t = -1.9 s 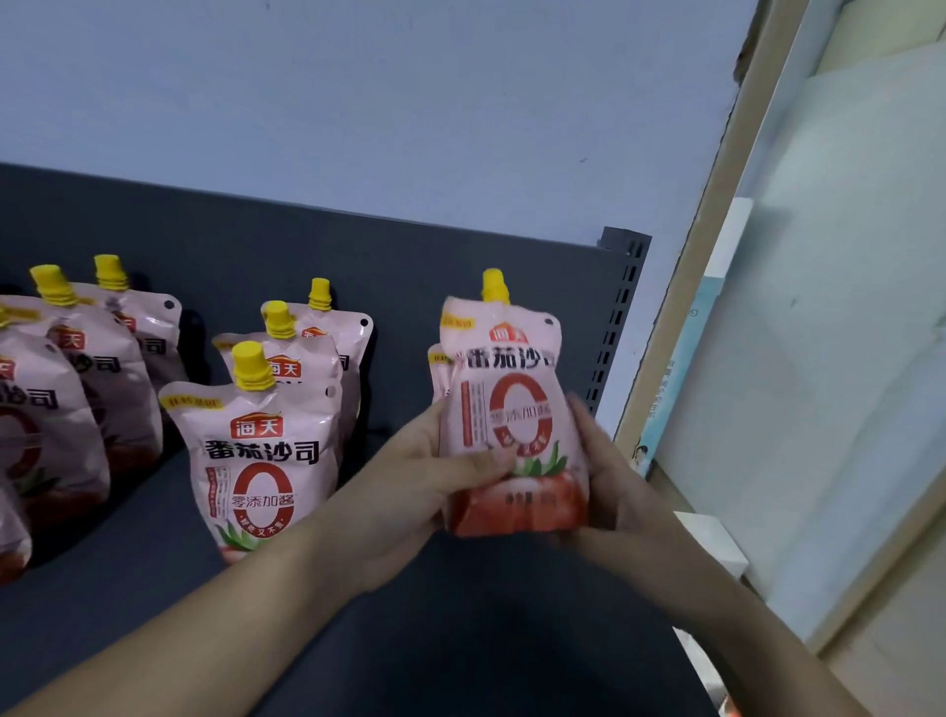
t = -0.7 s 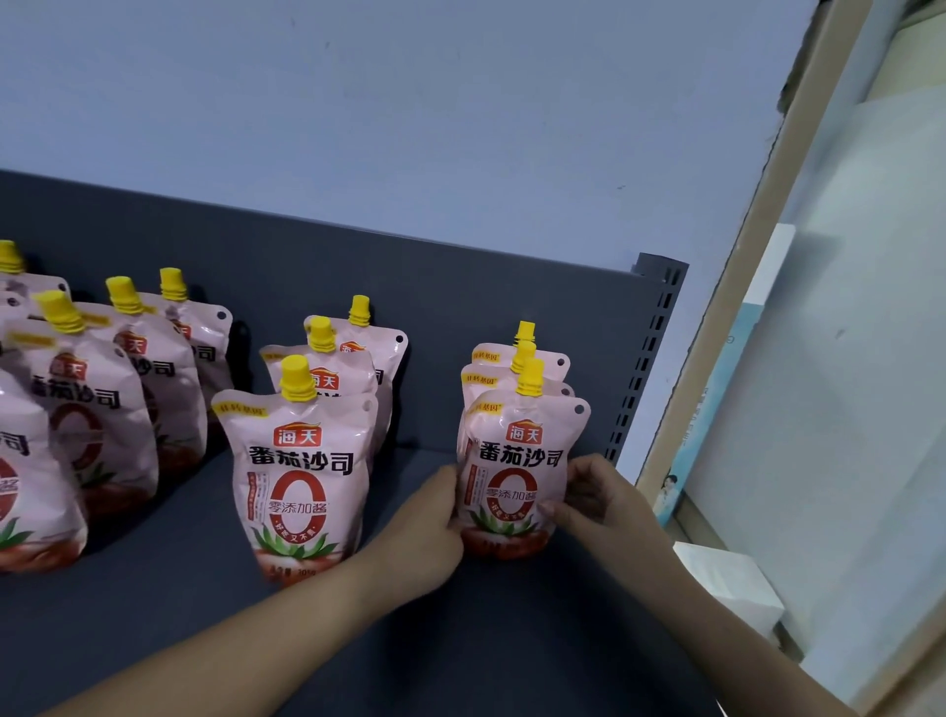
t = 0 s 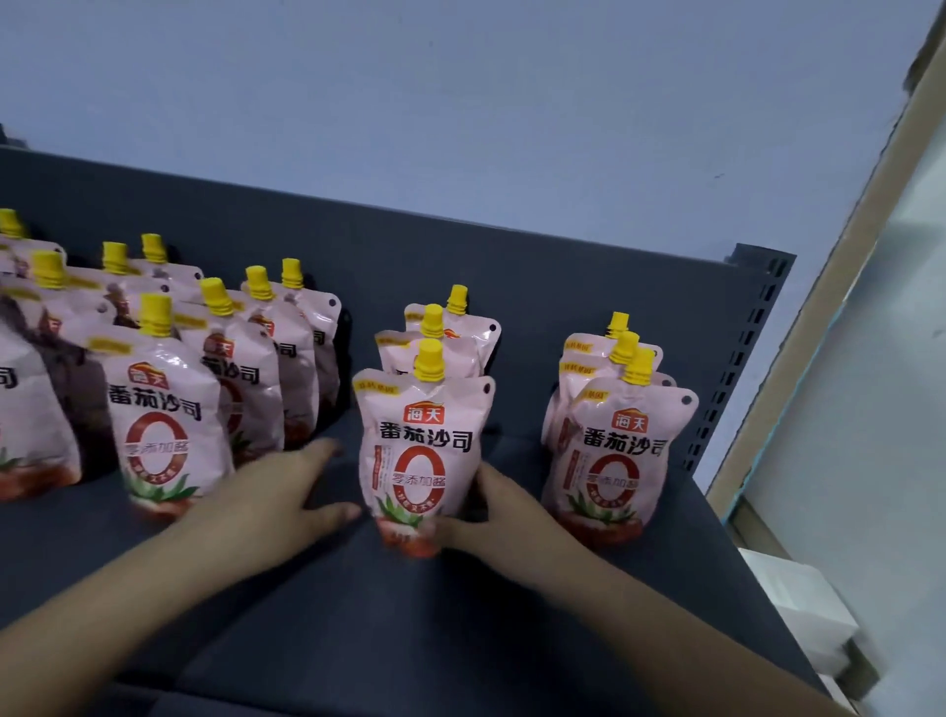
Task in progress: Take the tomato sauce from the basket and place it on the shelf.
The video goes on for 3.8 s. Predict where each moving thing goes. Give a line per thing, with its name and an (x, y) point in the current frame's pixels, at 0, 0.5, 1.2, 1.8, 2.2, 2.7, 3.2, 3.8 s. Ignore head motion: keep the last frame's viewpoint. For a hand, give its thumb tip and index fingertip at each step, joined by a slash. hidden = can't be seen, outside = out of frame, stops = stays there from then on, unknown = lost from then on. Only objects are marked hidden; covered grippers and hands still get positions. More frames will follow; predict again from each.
pink tomato sauce pouch with yellow cap: (421, 458) (399, 345) (397, 328) (392, 365) (388, 421) (406, 419) (401, 429) (401, 429)
left hand: (369, 510)/(355, 466) (416, 486)/(389, 332) (386, 413)/(361, 294) (402, 412)/(400, 340) (402, 470)/(408, 394) (402, 494)/(404, 427) (346, 506)/(353, 439) outside
right hand: (413, 524)/(426, 456) (427, 407)/(477, 304) (403, 441)/(418, 325) (443, 467)/(412, 353) (408, 507)/(463, 365) (423, 487)/(475, 369) (430, 479)/(463, 377) (23, 716)/(10, 684)

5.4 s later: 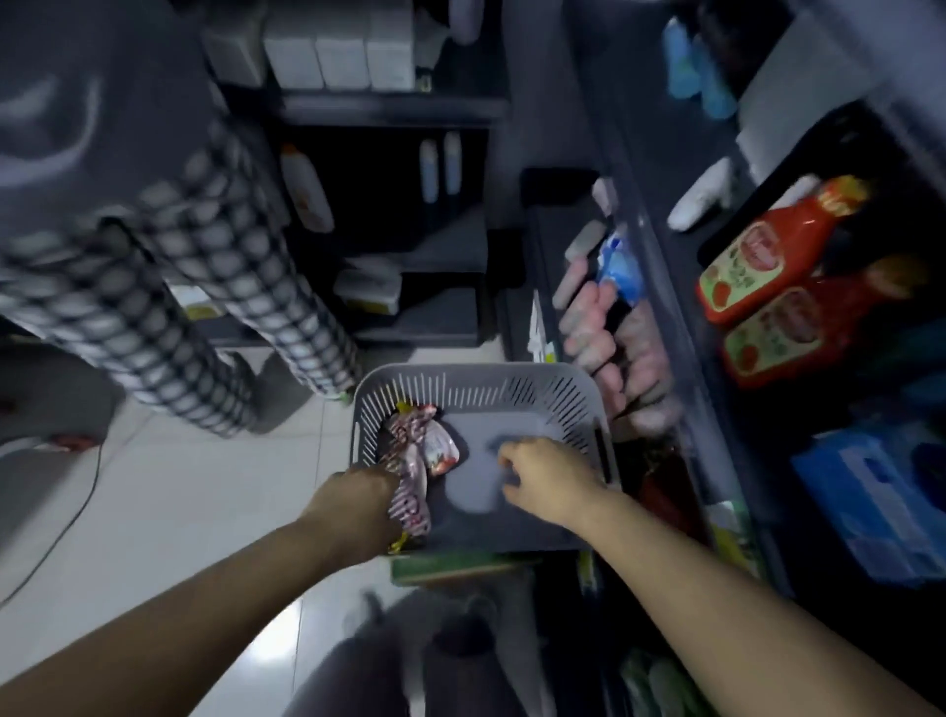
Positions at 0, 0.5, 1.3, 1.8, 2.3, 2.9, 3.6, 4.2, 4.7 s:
pink tomato sauce pouch with yellow cap: (408, 495) (405, 474) (438, 485) (436, 477) (437, 474) (434, 464) (395, 293) outside hidden
pink tomato sauce pouch with yellow cap: (429, 441) (429, 441) (493, 440) (495, 468) (494, 477) (489, 456) (520, 317) hidden hidden
left hand: (405, 508)/(401, 483) (424, 500)/(400, 486) (441, 500)/(436, 515) (428, 445)/(419, 441) (449, 472)/(441, 473) (448, 458)/(450, 462) (390, 237)/(414, 277) unknown
right hand: (505, 475)/(506, 461) (451, 465)/(456, 460) (496, 462)/(503, 453) (502, 472)/(503, 466) (485, 484)/(504, 478) (475, 466)/(477, 455) (499, 296)/(501, 291) unknown

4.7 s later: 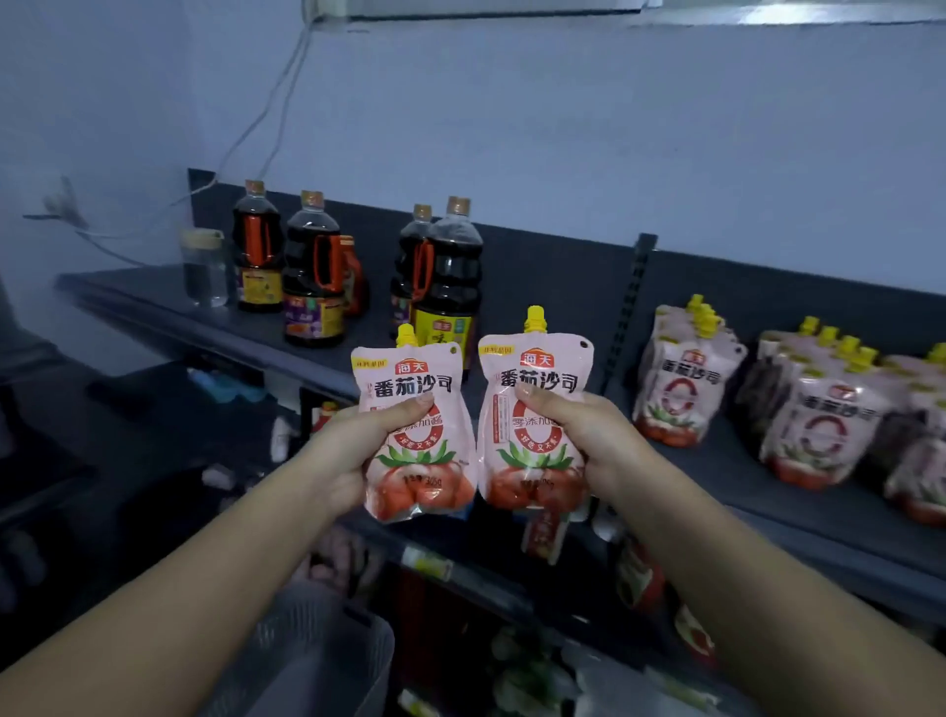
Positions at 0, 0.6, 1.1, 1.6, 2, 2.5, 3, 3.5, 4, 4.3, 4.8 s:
pink tomato sauce pouch with yellow cap: (415, 430) (931, 561) outside outside outside stops
pink tomato sauce pouch with yellow cap: (534, 421) outside outside outside outside outside outside outside outside outside outside
left hand: (434, 405)/(438, 402) outside outside outside outside outside outside outside outside outside outside
right hand: (511, 395)/(510, 397) outside outside outside outside outside outside outside outside outside outside

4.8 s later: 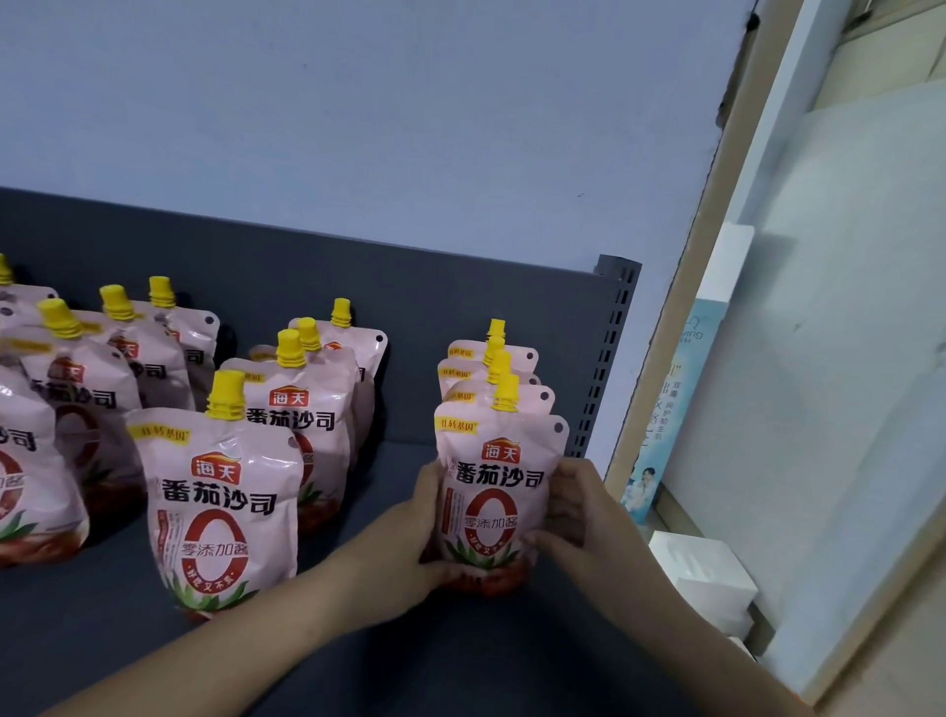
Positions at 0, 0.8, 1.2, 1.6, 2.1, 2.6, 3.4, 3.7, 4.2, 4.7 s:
pink tomato sauce pouch with yellow cap: (219, 513) (219, 513) (218, 510) (201, 402) (231, 384) (237, 384) (224, 482) (254, 498) (280, 483) (280, 484)
left hand: (476, 562)/(467, 447) (339, 667)/(343, 664) (166, 628)/(134, 607) (168, 518)/(153, 439) (195, 520)/(213, 365) (212, 482)/(219, 374) (197, 523)/(220, 421) (240, 515)/(265, 456) (251, 510)/(265, 460) (249, 535)/(266, 483)
right hand: (515, 529)/(532, 481) (397, 573)/(400, 554) (225, 590)/(228, 514) (260, 457)/(291, 385) (271, 478)/(279, 374) (280, 473)/(261, 389) (243, 575)/(283, 467) (270, 539)/(289, 459) (287, 529)/(301, 465) (290, 523)/(300, 484)

